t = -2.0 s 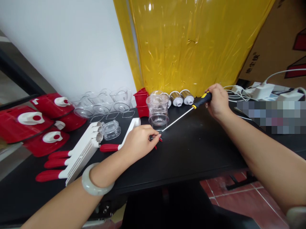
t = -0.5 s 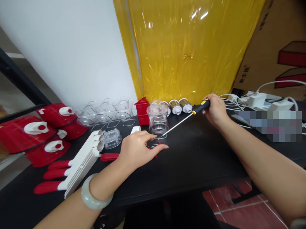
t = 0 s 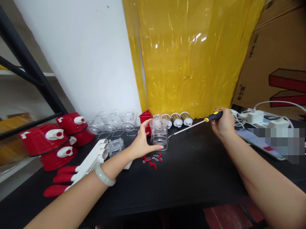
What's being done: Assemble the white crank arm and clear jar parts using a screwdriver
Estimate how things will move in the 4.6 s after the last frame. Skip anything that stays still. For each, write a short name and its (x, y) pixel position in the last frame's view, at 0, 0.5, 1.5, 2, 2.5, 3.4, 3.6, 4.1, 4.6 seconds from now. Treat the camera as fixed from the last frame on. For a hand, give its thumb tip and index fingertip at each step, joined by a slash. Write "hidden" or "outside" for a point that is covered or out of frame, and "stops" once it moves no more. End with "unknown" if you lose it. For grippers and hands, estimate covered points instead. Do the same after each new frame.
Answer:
black and yellow screwdriver: (207, 120) (212, 117) (213, 117) (213, 117) (212, 118) (211, 118) (211, 118) (210, 119) (208, 120)
clear plastic jar housing: (159, 132) (160, 132) (153, 125) (155, 125) (155, 126) (156, 127) (155, 127) (157, 128) (157, 129)
left hand: (162, 147)/(150, 120) (164, 145)/(153, 125) (150, 138)/(143, 119) (151, 139)/(144, 119) (152, 140)/(144, 119) (152, 141)/(146, 120) stops
right hand: (220, 109)/(220, 111) (227, 107)/(227, 110) (229, 110)/(229, 113) (229, 110)/(228, 113) (227, 111)/(226, 112) (227, 110)/(225, 111) (227, 110)/(226, 111) (226, 110)/(224, 111) (228, 109)/(221, 111)

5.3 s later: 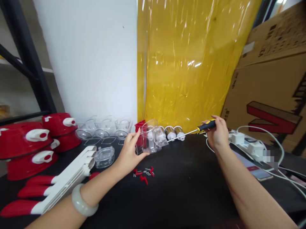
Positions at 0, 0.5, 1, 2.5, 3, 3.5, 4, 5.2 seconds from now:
black and yellow screwdriver: (199, 129) (189, 102) (179, 103) (179, 104) (181, 105) (182, 104) (183, 105) (196, 135)
clear plastic jar housing: (152, 138) (152, 139) hidden (152, 144) (152, 144) (151, 143) (152, 143) (156, 148)
left hand: (148, 151)/(143, 129) (150, 152)/(143, 136) unknown
right hand: (218, 116)/(214, 116) (202, 79)/(201, 77) (191, 83)/(188, 70) (191, 82)/(188, 76) (190, 83)/(192, 77) (190, 82)/(193, 76) (192, 82)/(192, 76) (205, 124)/(205, 127)

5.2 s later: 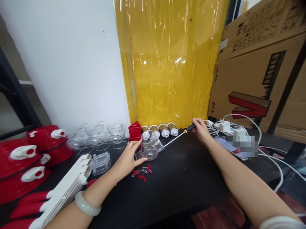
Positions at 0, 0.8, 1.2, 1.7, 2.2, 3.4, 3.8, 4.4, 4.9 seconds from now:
black and yellow screwdriver: (186, 130) (184, 137) (185, 135) (186, 134) (187, 132) (187, 129) (187, 129) (188, 129) (189, 127)
left hand: (145, 158)/(144, 139) (148, 159)/(147, 142) (148, 158)/(146, 140) (146, 156)/(145, 140) (145, 152)/(145, 145) stops
right hand: (193, 119)/(194, 121) (191, 127)/(191, 130) (192, 127)/(190, 127) (194, 123)/(192, 126) (195, 120)/(193, 125) (195, 120)/(193, 120) (197, 118)/(193, 120) (195, 119)/(193, 119) (200, 117)/(196, 120)

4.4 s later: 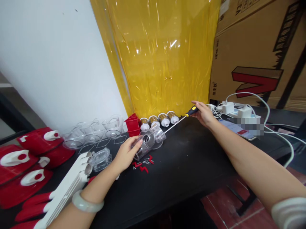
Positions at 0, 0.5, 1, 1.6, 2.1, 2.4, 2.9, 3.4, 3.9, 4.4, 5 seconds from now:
right hand: (195, 102)/(193, 103) (199, 100)/(196, 104) (197, 101)/(197, 103) (199, 100)/(197, 104) (198, 101)/(196, 103) (201, 100)/(195, 103) (200, 100)/(195, 104) (201, 101)/(195, 104) (202, 101)/(196, 103) (204, 100)/(197, 105) (200, 101)/(195, 105)

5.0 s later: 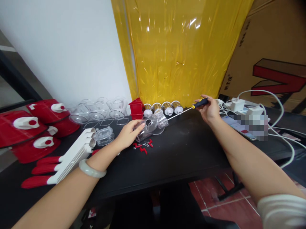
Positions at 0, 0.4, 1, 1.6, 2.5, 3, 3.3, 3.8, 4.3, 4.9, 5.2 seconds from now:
right hand: (210, 94)/(203, 97) (215, 92)/(206, 98) (211, 92)/(206, 99) (213, 92)/(205, 96) (212, 93)/(203, 96) (210, 93)/(203, 96) (218, 92)/(207, 98) stops

